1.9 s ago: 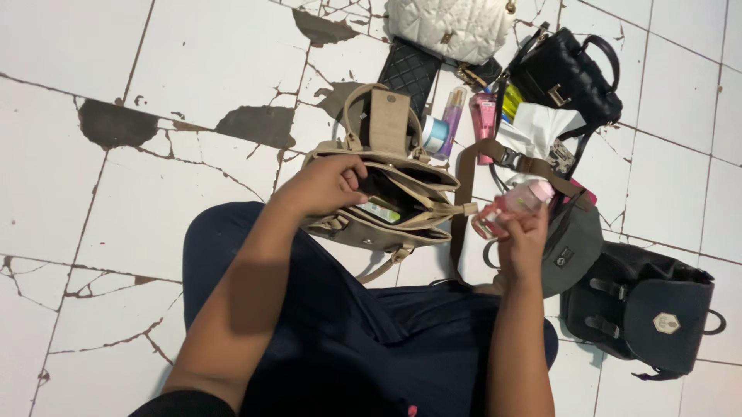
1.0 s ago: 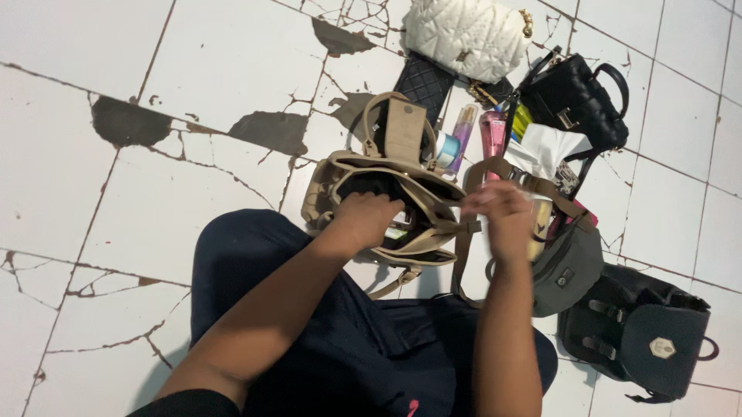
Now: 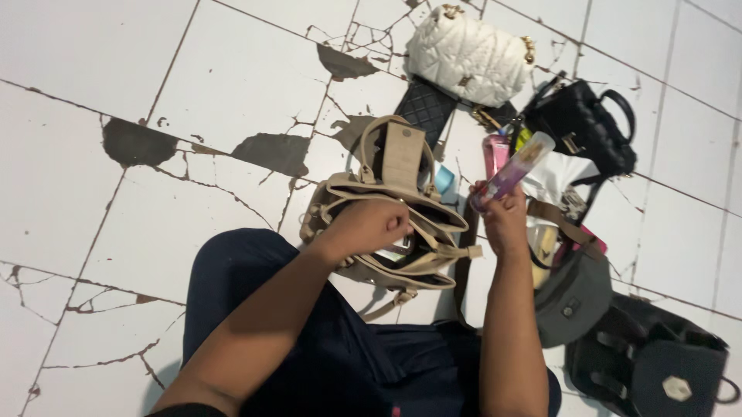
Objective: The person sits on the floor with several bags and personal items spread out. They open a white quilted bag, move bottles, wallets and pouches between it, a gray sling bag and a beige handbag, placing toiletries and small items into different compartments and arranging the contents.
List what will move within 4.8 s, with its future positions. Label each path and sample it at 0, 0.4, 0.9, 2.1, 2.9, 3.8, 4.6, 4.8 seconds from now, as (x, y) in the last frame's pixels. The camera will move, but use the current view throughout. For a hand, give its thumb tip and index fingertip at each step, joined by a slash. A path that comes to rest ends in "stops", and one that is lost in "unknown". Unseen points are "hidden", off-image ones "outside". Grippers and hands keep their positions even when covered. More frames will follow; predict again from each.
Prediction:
beige handbag: (388, 228) (381, 239) (387, 239) (389, 235) (375, 232) (396, 241) (393, 240) (395, 236)
purple spray bottle: (512, 170) (420, 223) (399, 255) (399, 255) hidden hidden hidden hidden
pink tube: (496, 154) (496, 154) (496, 154) (496, 168) (368, 231) (397, 247) stops
translucent white plastic case: (541, 255) (541, 255) (541, 255) (541, 255) (541, 255) (541, 255) (513, 282) (526, 285)
left hand: (411, 231)/(399, 226) (405, 233)/(399, 176) (399, 234)/(393, 221) (384, 251)/(382, 242) (344, 157)/(339, 169) (409, 249)/(410, 242) (400, 267)/(395, 242) (407, 261)/(404, 230)
right hand: (483, 201)/(493, 179) (421, 248)/(429, 213) (430, 251)/(430, 237) (490, 183)/(496, 183) (384, 259)/(387, 231) (540, 259)/(546, 257) (507, 299)/(544, 267) (527, 311)/(544, 270)

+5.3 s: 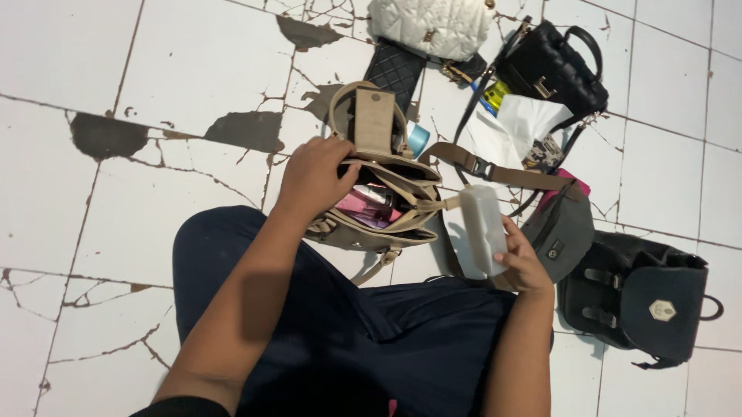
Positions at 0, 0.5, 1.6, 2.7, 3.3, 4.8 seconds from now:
beige handbag: (371, 197) (367, 194) (366, 192) (350, 198) (354, 221) (343, 197)
translucent white plastic case: (482, 229) (478, 227) (466, 192) (352, 176) (355, 203) (362, 187)
blue jar with white lid: (417, 140) (417, 140) (417, 140) (417, 140) hidden (374, 178)
left hand: (359, 165)/(352, 157) (348, 181)/(354, 140) (336, 153)/(333, 145) (336, 149)/(333, 143) (344, 170)/(342, 167) (320, 148)/(313, 142)
right hand: (498, 258)/(492, 218) (492, 251)/(477, 221) (459, 221)/(465, 191) (343, 188)/(355, 174) (357, 224)/(357, 203) (380, 193)/(398, 160)

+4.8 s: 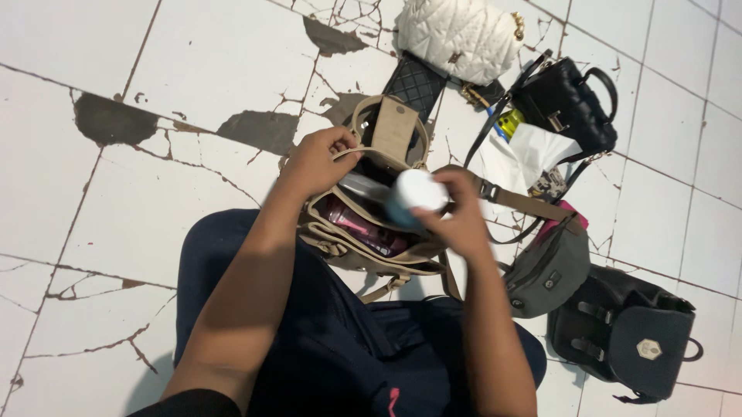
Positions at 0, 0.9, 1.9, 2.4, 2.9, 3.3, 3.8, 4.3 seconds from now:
beige handbag: (373, 208) (385, 224) (387, 218) stops
small dark wallet with gold zipper: (485, 93) (485, 93) (485, 93) (486, 111) (478, 122) (507, 125) (504, 167) (515, 177)
yellow-green bottle: (510, 122) (510, 122) (510, 122) (510, 130) (492, 150) (540, 152) (586, 179) (620, 196)
blue toothbrush: (500, 129) (500, 129) (492, 138) (488, 142) (474, 157) (519, 155) (563, 174) (634, 185)
left hand: (359, 157)/(351, 150) (423, 200)/(424, 178) (455, 155)/(453, 142) (464, 123)/(478, 113) (460, 136)/(459, 140) (497, 126)/(498, 121) (504, 152)/(505, 146) (493, 171)/(503, 144)
right hand: (416, 212)/(434, 180) (470, 214)/(472, 202) (477, 148)/(484, 143) (485, 153)/(513, 131) (476, 169)/(489, 158) (517, 165)/(542, 147) (567, 175)/(594, 169) (659, 195)/(679, 199)

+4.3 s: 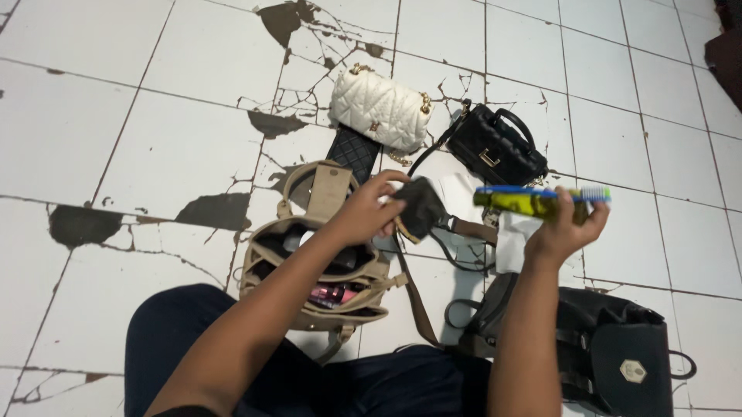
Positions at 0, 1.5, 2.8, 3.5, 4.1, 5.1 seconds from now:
beige handbag: (318, 269) (311, 270) (328, 260) (336, 260) (332, 262) (330, 261)
small dark wallet with gold zipper: (417, 208) (323, 255) (353, 243) (353, 243) (347, 230) (328, 301)
yellow-green bottle: (527, 205) (443, 269) (441, 263) stops
blue toothbrush: (540, 192) (433, 278) (411, 297) stops
left hand: (402, 207)/(408, 182) (308, 250)/(304, 231) (356, 283)/(351, 284) (352, 273)/(344, 274) (344, 233)/(335, 229) (305, 227)/(298, 221)
right hand: (562, 196)/(582, 196) (451, 263)/(456, 261) (362, 309)/(368, 286) (359, 318)/(362, 306) (372, 317)/(378, 302) (369, 314)/(369, 292)

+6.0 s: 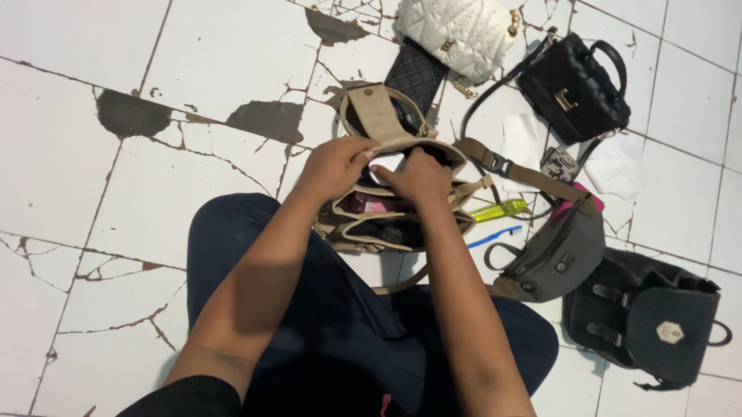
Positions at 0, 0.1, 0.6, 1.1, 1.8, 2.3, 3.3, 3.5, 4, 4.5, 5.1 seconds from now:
beige handbag: (398, 195) (397, 196) (387, 192) (395, 196) (395, 191) (382, 190) (377, 192) (376, 193) (377, 198) (383, 200) (385, 202)
blue jar with white lid: (384, 168) (378, 169) (363, 175) (374, 175) (374, 175) (374, 175) (360, 170) (355, 169) (361, 182) (361, 182) hidden
yellow-green bottle: (499, 211) (499, 211) (499, 211) (499, 213) (473, 214) (378, 224) (379, 237) stops
left hand: (372, 153)/(376, 146) (370, 153)/(374, 147) (365, 147)/(367, 135) (367, 166)/(372, 150) (382, 165)/(372, 154) (358, 180)/(353, 135) (351, 140)/(348, 133) (349, 140)/(349, 132) (370, 165)/(367, 141) (381, 161)/(375, 159) (366, 176)/(377, 159)
right hand: (373, 173)/(412, 165) (367, 183)/(401, 185) (370, 193)/(370, 158) (482, 242)/(488, 210) (480, 226)/(492, 201) (395, 239)/(401, 218) (361, 190)/(371, 152) (364, 192)/(366, 149) (384, 192)/(389, 184) (392, 179)/(393, 192) (395, 179)/(400, 178)

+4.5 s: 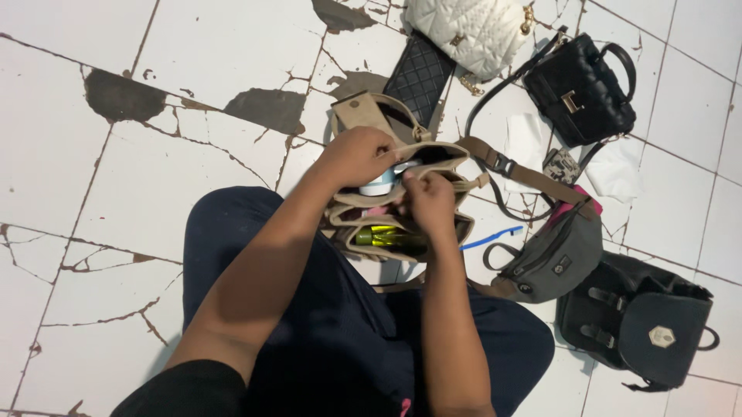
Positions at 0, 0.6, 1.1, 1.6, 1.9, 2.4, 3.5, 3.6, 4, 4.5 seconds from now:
beige handbag: (397, 197) (400, 201) (397, 199) (395, 197) (397, 201) (396, 203) (419, 215) (417, 215) (411, 217) (411, 220)
blue toothbrush: (492, 237) (492, 237) (492, 237) (492, 237) (492, 237) (492, 237) (516, 225) (508, 226) (484, 242) (471, 217)
left hand: (398, 157)/(391, 155) (381, 172)/(392, 155) (388, 169)/(389, 165) (397, 172)/(397, 151) (391, 180)/(393, 137) (388, 196)/(354, 161) (420, 212)/(404, 158) (419, 212)/(404, 156) (401, 204)/(396, 155) (406, 169)/(393, 163)
right hand: (405, 176)/(406, 188) (409, 177)/(415, 175) (403, 172)/(406, 170) (469, 205)/(464, 197) (455, 247)/(460, 232) (510, 203)/(507, 201) (492, 222)/(503, 236) (499, 221)/(500, 233) (474, 244)/(475, 253) (464, 248)/(464, 250)

